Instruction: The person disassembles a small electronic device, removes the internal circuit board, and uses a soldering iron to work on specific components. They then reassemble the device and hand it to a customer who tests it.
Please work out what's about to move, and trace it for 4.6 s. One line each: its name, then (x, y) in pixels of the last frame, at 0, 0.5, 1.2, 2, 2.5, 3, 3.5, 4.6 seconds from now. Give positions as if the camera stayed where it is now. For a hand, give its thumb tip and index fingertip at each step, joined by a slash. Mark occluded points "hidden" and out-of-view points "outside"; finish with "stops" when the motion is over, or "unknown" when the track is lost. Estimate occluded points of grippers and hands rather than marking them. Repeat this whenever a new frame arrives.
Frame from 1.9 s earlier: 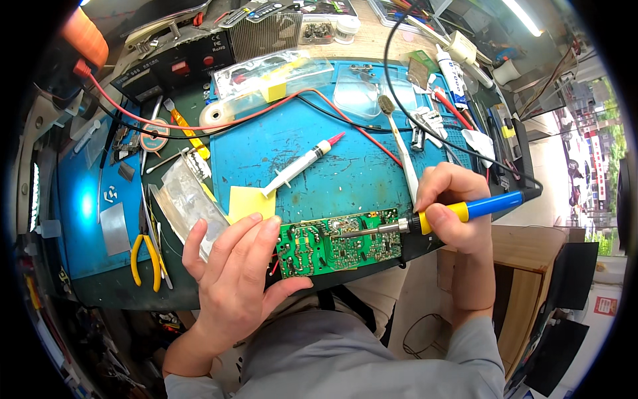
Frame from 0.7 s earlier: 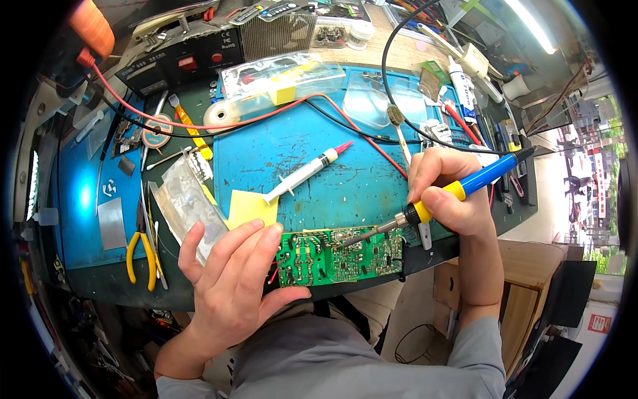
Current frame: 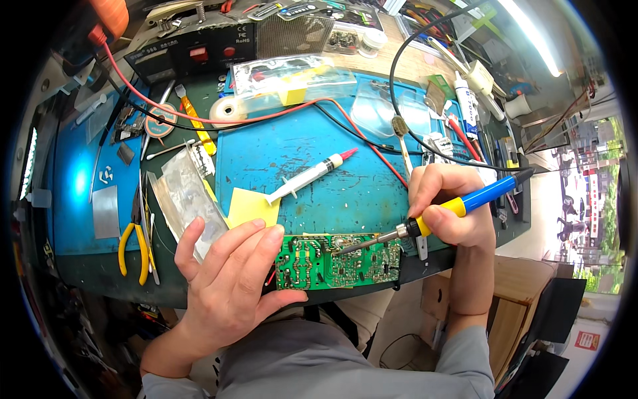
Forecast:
right hand: (420, 218)/(418, 215) (418, 217)/(417, 213) (424, 204)/(416, 204) (417, 212)/(413, 211) (428, 211)/(422, 208) (419, 215)/(415, 213) (420, 215)/(414, 212) (426, 205)/(418, 208)

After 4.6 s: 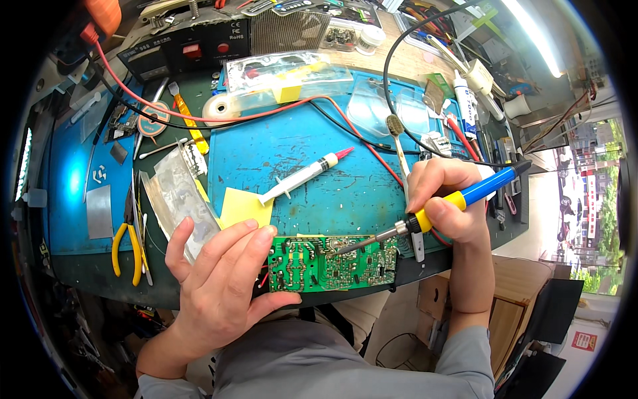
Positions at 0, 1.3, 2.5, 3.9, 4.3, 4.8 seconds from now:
blue and yellow soldering iron: (439, 209) (437, 260) (424, 289) (440, 280) (413, 253) (409, 249)
green and yellow power supply circuit board: hidden (332, 263) (332, 262) (351, 264) (332, 242) (329, 239)
right hand: (423, 207)/(415, 210) (420, 275)/(422, 254) (405, 295)/(414, 278) (396, 288)/(423, 268) (378, 255)/(399, 242) (376, 251)/(396, 238)

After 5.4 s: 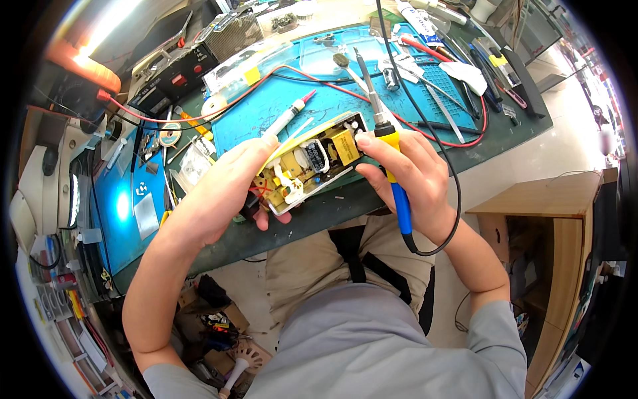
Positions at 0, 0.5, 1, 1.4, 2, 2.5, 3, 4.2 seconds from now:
blue and yellow soldering iron: (389, 148) (388, 148) (388, 147) (389, 147) (393, 150) (395, 151) (401, 147) (426, 167)
green and yellow power supply circuit board: (310, 163) (309, 161) (307, 159) (308, 158) (310, 161) (310, 161) (312, 162) (329, 190)
right hand: (367, 163)/(358, 138) (368, 160)/(359, 136) (369, 160)/(362, 135) (370, 160)/(362, 138) (374, 160)/(367, 141) (378, 159)/(370, 140) (379, 156)/(374, 138) (394, 182)/(401, 162)

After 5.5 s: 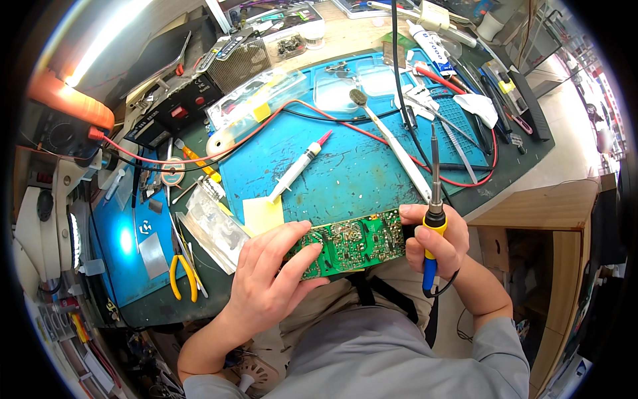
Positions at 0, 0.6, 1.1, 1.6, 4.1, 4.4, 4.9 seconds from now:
blue and yellow soldering iron: (435, 221) (434, 222) (581, 61) hidden hidden (455, 170) (390, 179)
green and yellow power supply circuit board: (348, 244) (346, 245) (343, 241) (351, 247) (332, 217) (326, 197) (329, 218)
left hand: (320, 279)/(316, 247) (321, 278)/(308, 243) (322, 270)/(307, 230) (328, 276)/(298, 227) (290, 208)/(271, 188) (284, 189)/(283, 187) (290, 221)/(284, 210)

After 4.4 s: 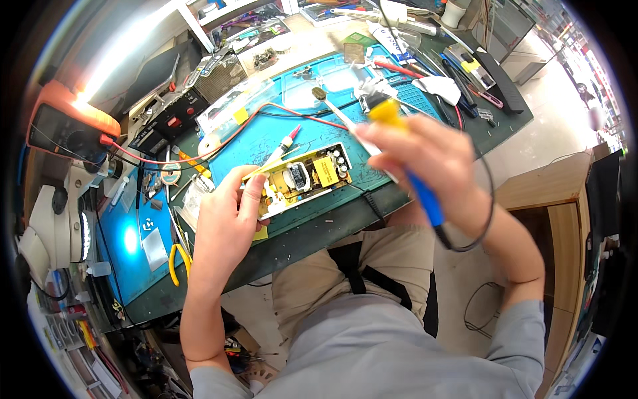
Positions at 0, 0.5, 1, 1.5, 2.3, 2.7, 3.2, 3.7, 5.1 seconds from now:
blue and yellow soldering iron: (397, 135) (349, 156) (352, 158) (344, 157) hidden hidden hidden hidden hidden
green and yellow power supply circuit board: (299, 181) (299, 195) (299, 201) (298, 200) (310, 200) (307, 201) (313, 198) (322, 196) (321, 196)
left hand: (261, 174)/(263, 176) (266, 200)/(262, 194) (267, 212)/(265, 195) (265, 213)/(262, 202) (279, 216)/(271, 203) (314, 251)/(273, 195) (307, 239)/(277, 184) (322, 234)/(285, 189) (187, 240)/(181, 249)
right hand: (378, 163)/(364, 128) (339, 203)/(329, 164) (340, 204)/(329, 166) (337, 207)/(322, 165) unknown

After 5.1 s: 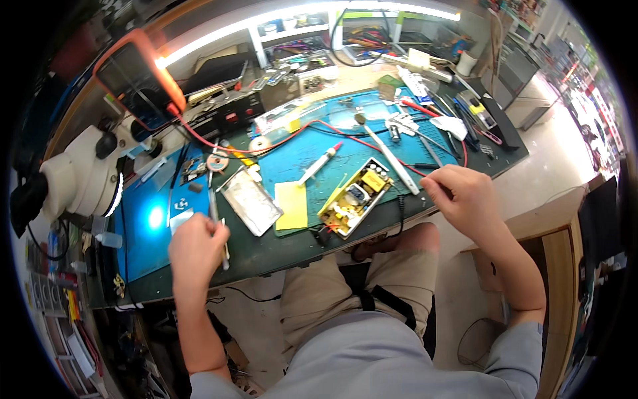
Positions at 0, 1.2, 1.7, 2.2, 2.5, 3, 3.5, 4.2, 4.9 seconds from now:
metal tweezers: (214, 214) (380, 199) (369, 209) hidden hidden hidden hidden (365, 203) (360, 203)
left hand: (217, 227)/(208, 234) (363, 237)/(336, 191) (362, 231)/(338, 194) (352, 231)/(331, 193) (348, 225)/(332, 193) (351, 222)/(330, 193) (355, 216)/(332, 188) (367, 220)/(343, 189) (362, 220)/(340, 189)
right hand: (426, 184)/(433, 186) (407, 223)/(407, 216) (397, 234)/(399, 230) (381, 232)/(384, 227) (375, 233)/(382, 227) (368, 235)/(374, 216) (368, 232)/(370, 202) (380, 229)/(385, 213) (383, 233)/(387, 218)

